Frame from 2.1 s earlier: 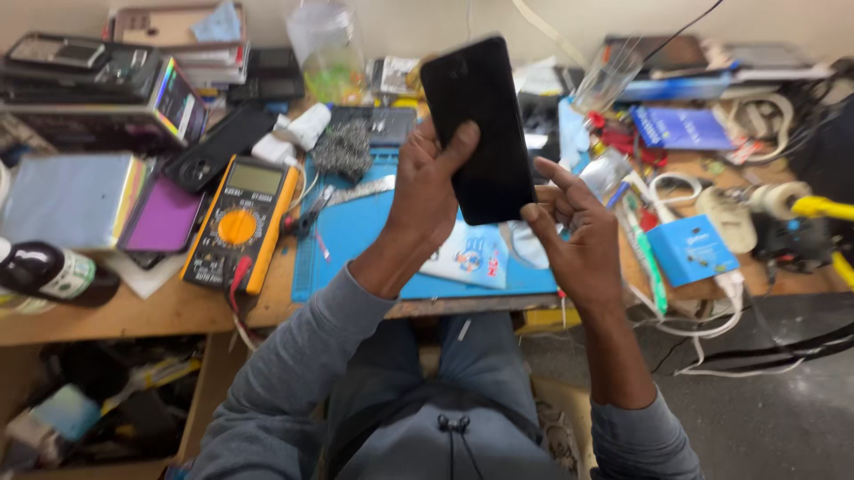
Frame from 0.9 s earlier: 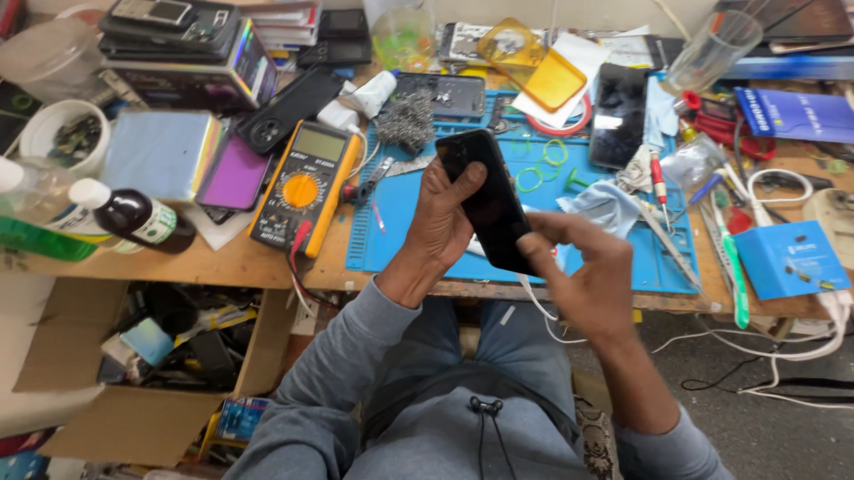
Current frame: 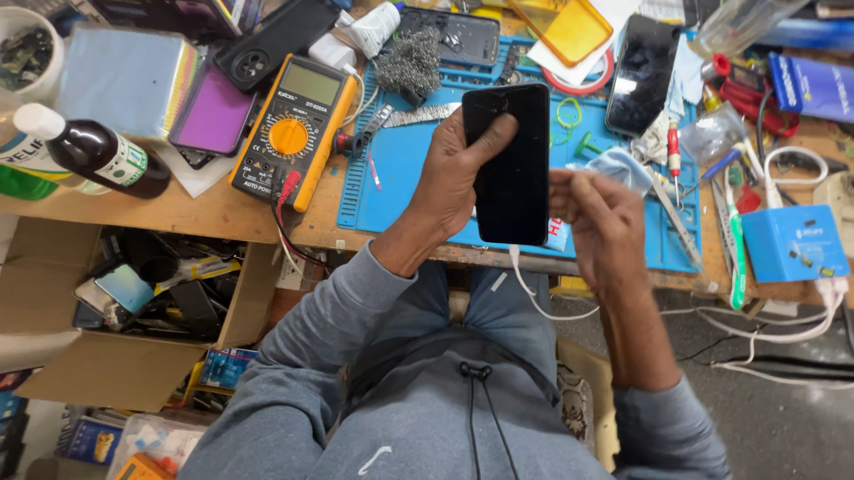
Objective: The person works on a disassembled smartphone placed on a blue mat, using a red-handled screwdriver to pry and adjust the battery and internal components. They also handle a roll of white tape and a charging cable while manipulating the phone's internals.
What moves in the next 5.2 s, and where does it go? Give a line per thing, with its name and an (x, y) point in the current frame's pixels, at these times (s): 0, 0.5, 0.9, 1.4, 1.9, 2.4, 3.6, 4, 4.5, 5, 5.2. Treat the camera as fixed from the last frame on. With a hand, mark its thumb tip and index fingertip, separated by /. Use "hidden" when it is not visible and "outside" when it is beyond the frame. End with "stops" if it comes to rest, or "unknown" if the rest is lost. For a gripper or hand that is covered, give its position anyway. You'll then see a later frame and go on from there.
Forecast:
black smartphone with open back: (508, 165) (512, 159) (517, 160) (507, 158) (458, 193) (489, 155) (488, 187) stops
white charging cable: (543, 313) (537, 311) (534, 312) (544, 298) (544, 327) (547, 314) (615, 265) (618, 250) stops
light blue cleaning cloth: (619, 171) (619, 171) (619, 171) (619, 171) (619, 171) (619, 171) (619, 171) (619, 171) (616, 162) (750, 116) (773, 112)
flux paste syringe with green plunger: (592, 148) (592, 148) (592, 148) (592, 148) (592, 148) (592, 148) (592, 148) (592, 148) (592, 148) (592, 148) (635, 162)
left hand: (508, 123)/(518, 110) (506, 124)/(518, 115) (513, 126)/(523, 113) (476, 118)/(492, 100) (414, 133)/(466, 123) (508, 231)/(502, 200) (490, 243)/(517, 199) (449, 212)/(454, 153) (499, 251)/(525, 182) (505, 259)/(523, 193) (503, 255)/(521, 192)
right hand: (570, 186)/(551, 176) (538, 216)/(539, 191) (538, 219)/(539, 197) (583, 230)/(552, 199) (531, 235)/(520, 216) (537, 220)/(538, 191) (549, 198)/(543, 170) (542, 245)/(549, 198) (605, 198)/(622, 154) (786, 126)/(788, 101) (655, 179)/(644, 156)

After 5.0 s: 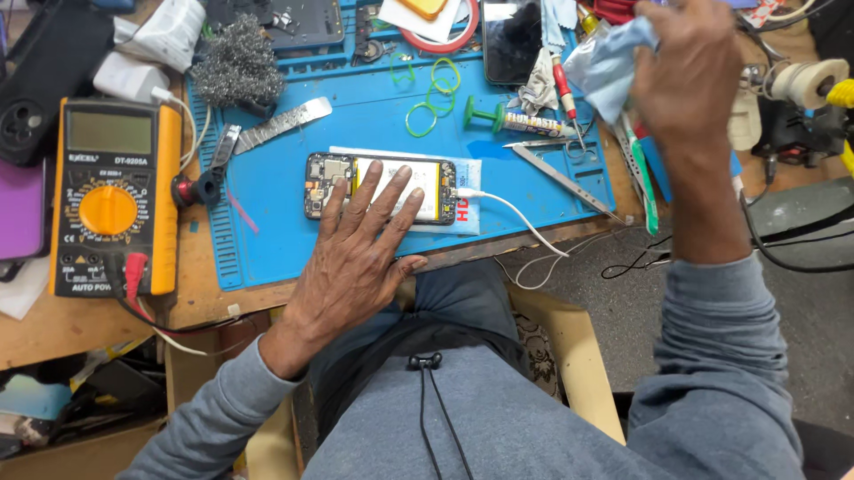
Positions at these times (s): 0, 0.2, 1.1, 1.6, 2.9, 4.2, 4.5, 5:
light blue cleaning cloth: (610, 67) (618, 87) stops
flux paste syringe with green plunger: (528, 123) (521, 119) (606, 100) stops
red-handled screwdriver: (563, 88) (563, 88) (563, 88) (572, 97) (576, 147) (512, 124) (504, 127) (487, 132)
small black plastic phone cover piece: hidden hidden hidden hidden hidden (410, 164) (460, 184) (459, 181)
crumpled white tissue: (538, 84) (538, 84) (529, 90) (549, 69) stops
left hand: (424, 262)/(419, 191) (421, 259)/(417, 190) (405, 252)/(390, 184) (405, 250)/(390, 185) unknown
right hand: (651, 45)/(646, 19) (546, 127)/(530, 108) (542, 102)/(544, 88) (584, 92)/(595, 74) (570, 159)/(563, 134) (501, 143)/(499, 130) (465, 172)/(467, 132) (461, 177)/(458, 150)

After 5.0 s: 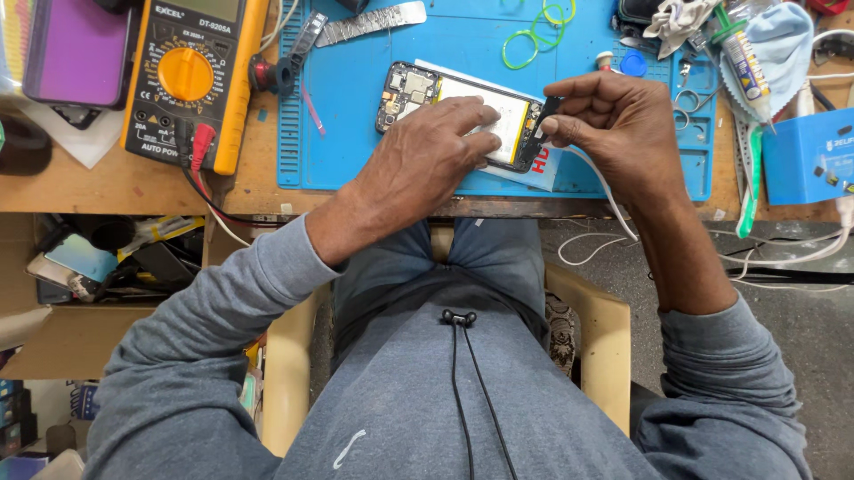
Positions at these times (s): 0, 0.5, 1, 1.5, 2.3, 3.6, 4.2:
small black plastic phone cover piece: (540, 128) (532, 134) (530, 132) (528, 135) stops
left hand: (482, 155)/(490, 143) (476, 156)/(490, 138) (487, 183)/(522, 150) (485, 181)/(519, 152) (482, 183)/(512, 152) (480, 178)/(502, 155) (481, 185)/(522, 154)
right hand: (545, 123)/(549, 93) (537, 128)/(539, 97) (530, 139)/(534, 104) (536, 131)/(536, 108) (560, 150)/(527, 129) (536, 133)/(535, 112) (532, 136)/(531, 118)

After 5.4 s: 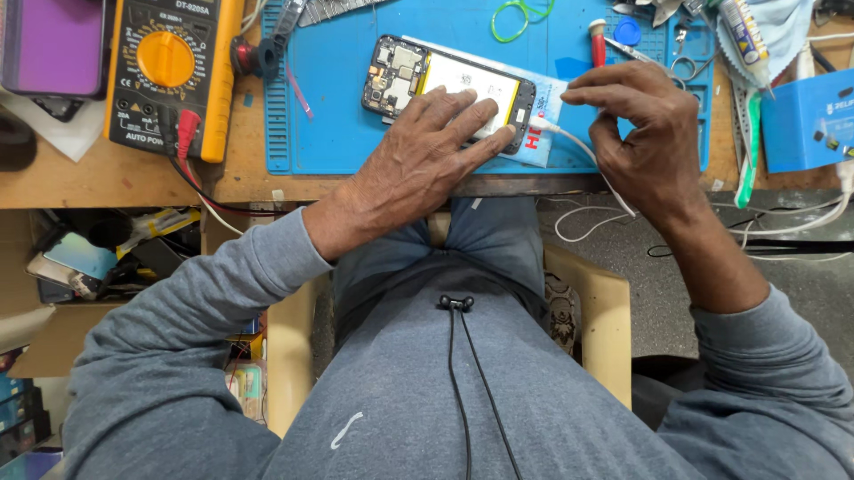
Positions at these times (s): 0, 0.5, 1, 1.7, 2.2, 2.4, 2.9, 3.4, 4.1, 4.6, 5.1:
red-handled screwdriver: (598, 49) (598, 49) (598, 49) (598, 49) (598, 49) (598, 49) hidden hidden (615, 27) outside outside
left hand: (474, 156)/(508, 128) (471, 160)/(506, 126) (476, 155)/(509, 124) (480, 150)/(505, 129) (477, 157)/(507, 131) (474, 155)/(507, 131) (474, 157)/(511, 127) (476, 162)/(511, 129) (431, 166)/(441, 116) (412, 140)/(391, 87) (417, 144)/(392, 87)
right hand: (599, 114)/(564, 107) (550, 155)/(520, 142) (559, 143)/(521, 125) (564, 119)/(535, 105) (561, 108)/(528, 91) (546, 90)/(539, 74) (533, 99)/(537, 83) (534, 97)/(540, 82) (610, 57)/outside outside outside

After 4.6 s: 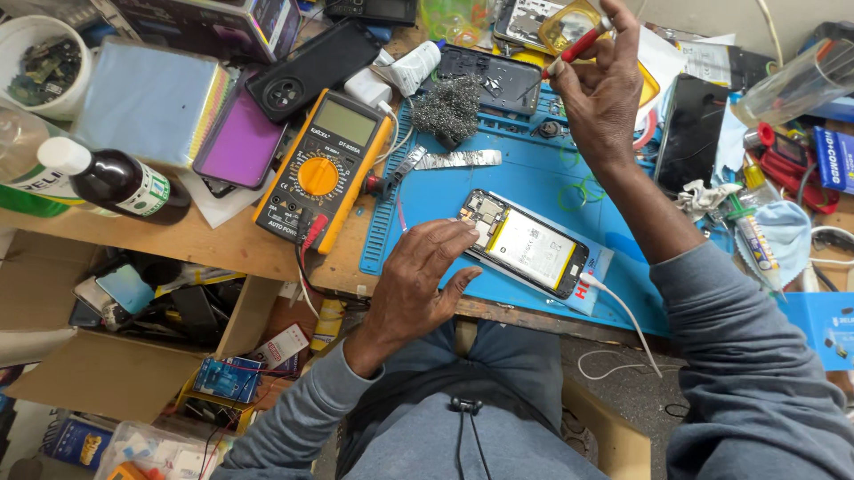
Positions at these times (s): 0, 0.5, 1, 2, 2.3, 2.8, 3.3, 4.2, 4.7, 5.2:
red-handled screwdriver: (579, 47) (563, 49) (725, 216) (719, 258) (686, 239) (671, 234) (671, 233) (702, 232) (684, 235) (670, 233)
left hand: (479, 272)/(475, 233) (482, 276)/(475, 233) (504, 305)/(518, 275) (659, 202)/(673, 183) (529, 306)/(536, 284) (529, 313)/(541, 282) (529, 313)/(543, 283) (527, 307)/(537, 277) stops
right hand: (554, 51)/outside (547, 56)/outside (711, 213)/(774, 182) (686, 243)/(748, 215) (648, 229)/(708, 197) (633, 229)/(694, 197) (634, 228)/(695, 196) (673, 230)/(741, 198) (653, 224)/(714, 192) (634, 228)/(693, 190)

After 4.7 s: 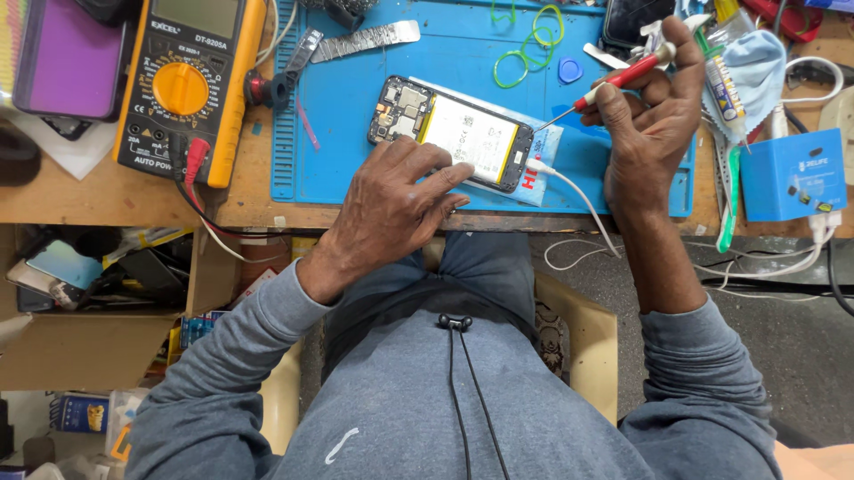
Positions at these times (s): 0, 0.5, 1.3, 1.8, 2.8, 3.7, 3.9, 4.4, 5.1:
red-handled screwdriver: (621, 79) (603, 81) (603, 81) (602, 92) (590, 98) (606, 106) (596, 109) (598, 114) (579, 116)
left hand: (462, 202)/(469, 170) (467, 205)/(475, 168) (466, 208)/(475, 169) (495, 228)/(514, 168) (497, 229)/(516, 162) (513, 159)/(494, 147) (514, 158)/(495, 147) (514, 162)/(498, 143) (491, 158)/(494, 138)
right hand: (600, 84)/(669, 31) (581, 93)/(645, 33) (580, 89)/(643, 33) (573, 110)/(644, 48) (557, 113)/(626, 53) (571, 127)/(663, 72) (564, 128)/(653, 67) (566, 132)/(656, 67) (545, 131)/(613, 70)

